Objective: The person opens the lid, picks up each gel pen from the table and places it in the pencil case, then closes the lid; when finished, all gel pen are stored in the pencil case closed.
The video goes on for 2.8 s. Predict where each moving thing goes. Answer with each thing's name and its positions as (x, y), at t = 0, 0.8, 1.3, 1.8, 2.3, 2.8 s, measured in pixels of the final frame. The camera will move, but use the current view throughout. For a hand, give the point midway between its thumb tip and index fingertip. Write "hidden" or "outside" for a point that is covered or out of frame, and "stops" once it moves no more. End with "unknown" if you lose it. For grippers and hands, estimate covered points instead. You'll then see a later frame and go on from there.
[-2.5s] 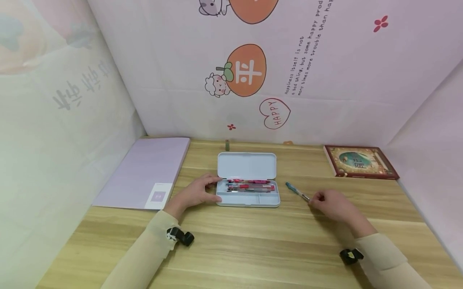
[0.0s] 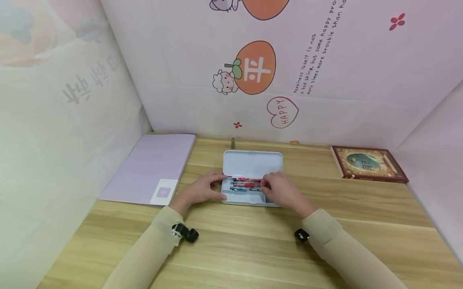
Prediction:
light blue pencil case with hinged lid: (252, 177) (252, 177) (253, 177) (254, 181) (253, 190) (253, 191)
right hand: (267, 189) (286, 165) (287, 158) (291, 166) (284, 187) (283, 194)

